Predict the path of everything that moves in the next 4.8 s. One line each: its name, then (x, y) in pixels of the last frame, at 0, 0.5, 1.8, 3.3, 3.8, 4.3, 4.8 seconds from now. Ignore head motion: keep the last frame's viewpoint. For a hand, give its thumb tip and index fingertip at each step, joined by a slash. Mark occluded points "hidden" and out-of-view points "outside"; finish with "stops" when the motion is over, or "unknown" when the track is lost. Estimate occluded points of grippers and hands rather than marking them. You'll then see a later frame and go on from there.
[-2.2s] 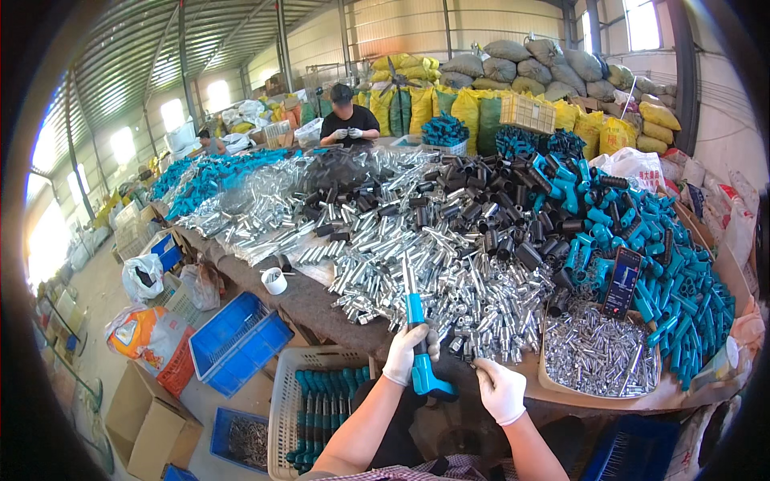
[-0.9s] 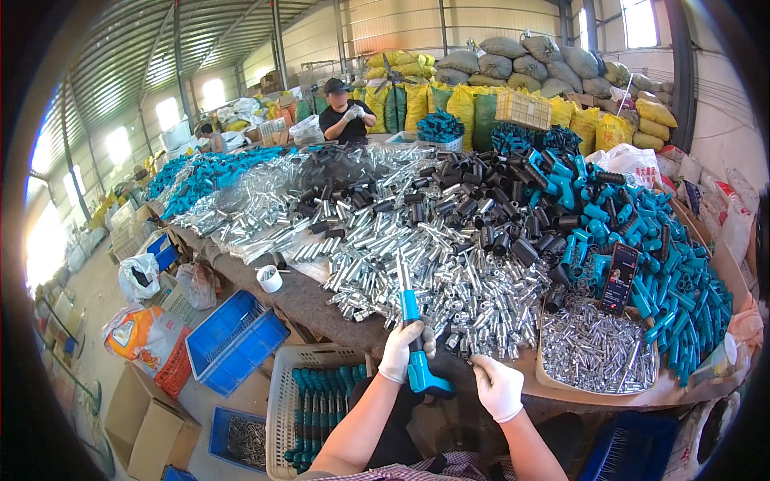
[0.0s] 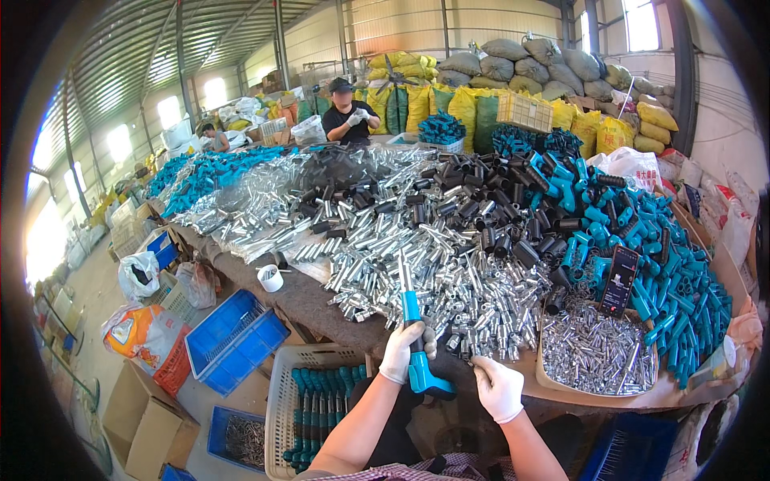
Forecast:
teal and black tool with metal barrel: (414, 334) (414, 335) (414, 335) hidden (414, 332) (413, 335) (431, 384)

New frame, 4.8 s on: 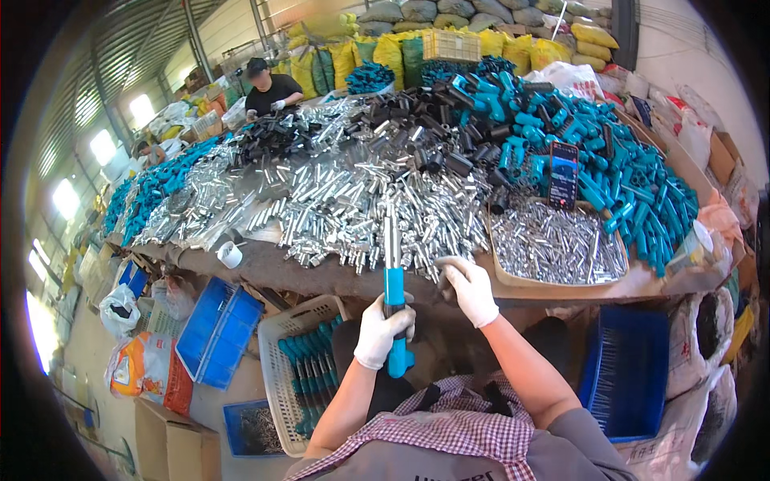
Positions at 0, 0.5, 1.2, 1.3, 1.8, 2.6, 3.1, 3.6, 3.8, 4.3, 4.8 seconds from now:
teal and black tool with metal barrel: (395, 308) (425, 371) (442, 390) (438, 392) (453, 376) (457, 369) (410, 352) (277, 361) (313, 364) (339, 386) (339, 380)
left hand: (411, 313)/(408, 300) (382, 418)/(401, 372) (446, 389)/(442, 363) (443, 389)/(437, 365) (456, 377)/(450, 354) (457, 373)/(451, 366) (412, 371)/(402, 347) (283, 370)/(272, 354) (303, 343)/(300, 342) (335, 349)/(326, 357) (335, 363)/(333, 362)
right hand: (446, 270)/(436, 267) (514, 292)/(506, 295) (450, 369)/(447, 369) (444, 374)/(440, 378) (465, 375)/(461, 377) (450, 346)/(447, 342) (487, 329)/(478, 330) (481, 359)/(479, 360) (483, 363)/(482, 364) (470, 371)/(476, 371) (446, 346)/(437, 344)

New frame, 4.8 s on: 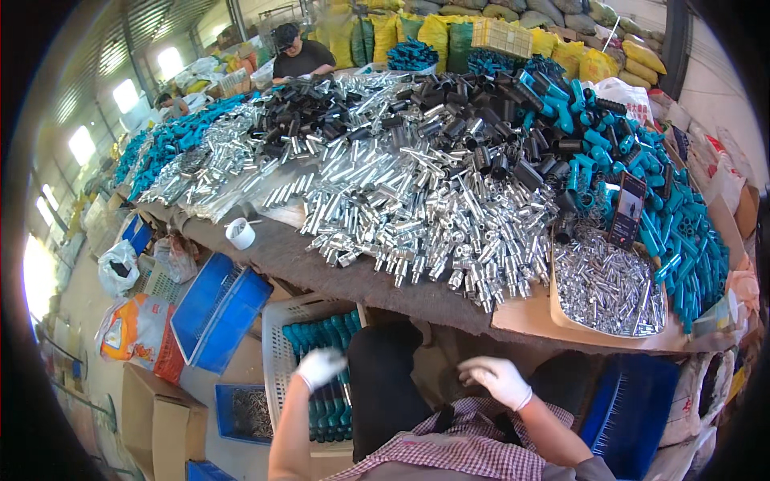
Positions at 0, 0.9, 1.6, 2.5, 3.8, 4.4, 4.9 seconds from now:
smooth silver metal tube: hidden hidden (465, 314) (450, 387) (482, 385) (493, 417) (478, 404)
machined silver valve body: hidden (480, 304) (466, 347) (480, 396) (506, 394) (512, 415) (494, 405)
left hand: (343, 366)/(340, 364) (329, 197)/(328, 195) (472, 319)/(468, 301) (497, 423)/(486, 378) (484, 393)/(459, 344) (498, 426)/(506, 407) (482, 412)/(485, 397)
right hand: (473, 373)/(462, 368) (485, 305)/(484, 296) (471, 357)/(452, 347) (500, 402)/(463, 401) (529, 398)/(510, 394) (594, 388)/(586, 385) (609, 381)/(608, 376)

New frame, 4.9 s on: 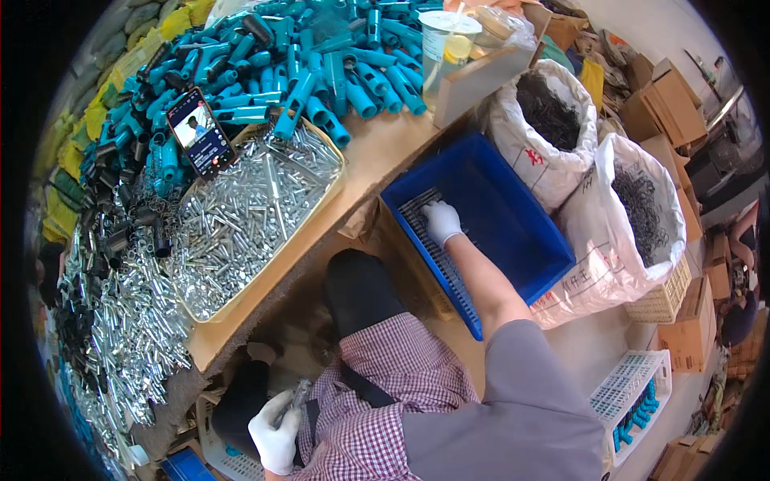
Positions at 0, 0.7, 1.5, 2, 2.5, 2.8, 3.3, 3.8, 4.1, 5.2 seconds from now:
smooth silver metal tube: (285, 409) (270, 401) (225, 447) (249, 460) (255, 461) (257, 461) (256, 462) (257, 457) (263, 452) (258, 442)
machined silver valve body: (300, 393) (276, 377) (215, 424) (249, 438) (258, 439) (259, 438) (259, 440) (262, 435) (266, 433) (265, 415)
thin metal rod with cylindrical end: hidden (419, 226) (262, 427) (260, 386) (261, 416) (260, 419) (259, 420) (257, 429) (268, 424) (268, 404)
teal plastic handle housing with slot: hidden hidden hidden hidden hidden hidden hidden hidden (182, 215) (297, 118)
left hand: (293, 413)/(287, 394) (284, 404)/(275, 383) (229, 446)/(218, 424) (262, 459)/(242, 441) (268, 460)/(249, 441) (270, 459)/(250, 440) (269, 460)/(252, 442) (270, 458)/(258, 439) (275, 450)/(261, 432) (271, 440)/(260, 425)
right hand: (429, 215)/(423, 212) (429, 211)/(429, 201) (266, 433)/(261, 422) (265, 386)/(262, 376) (264, 424)/(261, 407) (263, 427)/(260, 410) (262, 427)/(260, 410) (250, 425)/(244, 410) (248, 415)/(246, 417) (314, 104)/(299, 106)

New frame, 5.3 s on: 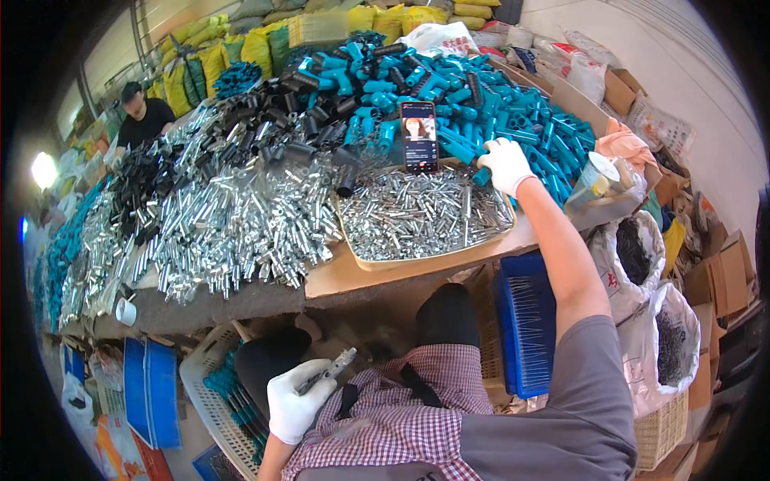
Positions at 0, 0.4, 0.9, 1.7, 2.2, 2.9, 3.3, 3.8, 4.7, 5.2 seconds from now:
smooth silver metal tube: (313, 381) (311, 369) (301, 393) hidden hidden hidden hidden hidden hidden hidden
machined silver valve body: (340, 362) (340, 348) (318, 383) hidden hidden hidden hidden hidden hidden hidden
thin metal rod with cylindrical end: (350, 354) (351, 337) hidden hidden hidden hidden hidden hidden hidden hidden
teal plastic handle housing with slot: (485, 173) (412, 261) (330, 367) (350, 365) (328, 366) (312, 378) (309, 378) (326, 374) (273, 342) (273, 339)
small silver metal pin: hidden hidden hidden hidden (388, 254) (335, 365) hidden hidden hidden hidden
left hand: (329, 385)/(326, 368) (331, 372)/(324, 351) (327, 395)/(314, 368) (366, 388)/(354, 356) (355, 385)/(340, 356) (340, 390)/(328, 368) (343, 386)/(333, 369) (353, 383)/(342, 366) (284, 372)/(267, 344) (280, 376)/(263, 352)
right hand: (494, 169)/(484, 165) (431, 242)/(428, 241) (375, 349)/(373, 349) (369, 299)/(367, 293) (391, 261)/(390, 252) (349, 361)/(343, 355) (345, 370)/(340, 365) (362, 369)/(361, 362) (418, 233)/(422, 223) (420, 230)/(418, 216)

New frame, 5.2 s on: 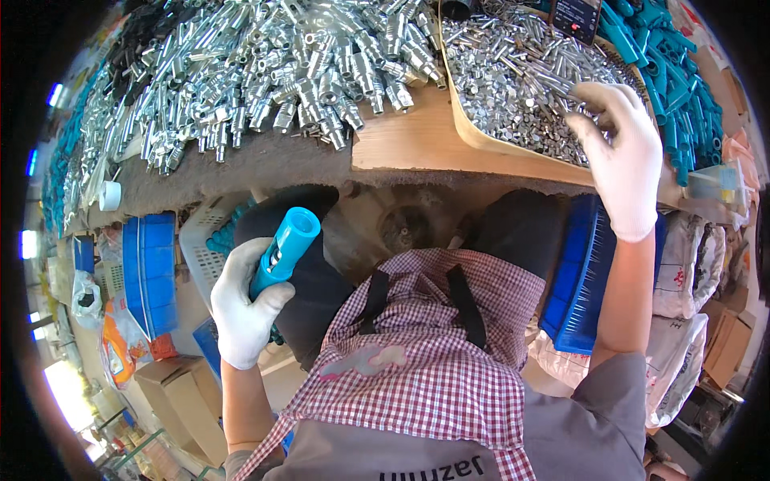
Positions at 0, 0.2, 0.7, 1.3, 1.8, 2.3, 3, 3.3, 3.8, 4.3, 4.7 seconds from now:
teal plastic handle housing with slot: (284, 253) (304, 249) (389, 266) (411, 290) (421, 285) (425, 280) (430, 284) (417, 282) (414, 287) (413, 315) (410, 307)
left hand: (293, 289)/(271, 246) (310, 286)/(287, 243) (395, 314)/(366, 249) (410, 331)/(398, 277) (417, 325)/(407, 270) (409, 314)/(405, 263) (414, 317)/(411, 268) (404, 316)/(398, 266) (397, 319)/(394, 273) (382, 330)/(391, 266) (394, 315)/(398, 249)
right hand: (570, 121)/(574, 100) (551, 125)/(550, 105) (574, 113)/(572, 100) (549, 116)/(556, 118) (565, 107)/(566, 107) (575, 106)/(564, 99) (531, 120)/(546, 120) (568, 108)/(564, 105) (534, 161)/(529, 153) (409, 277)/(413, 257) (415, 297)/(417, 270)

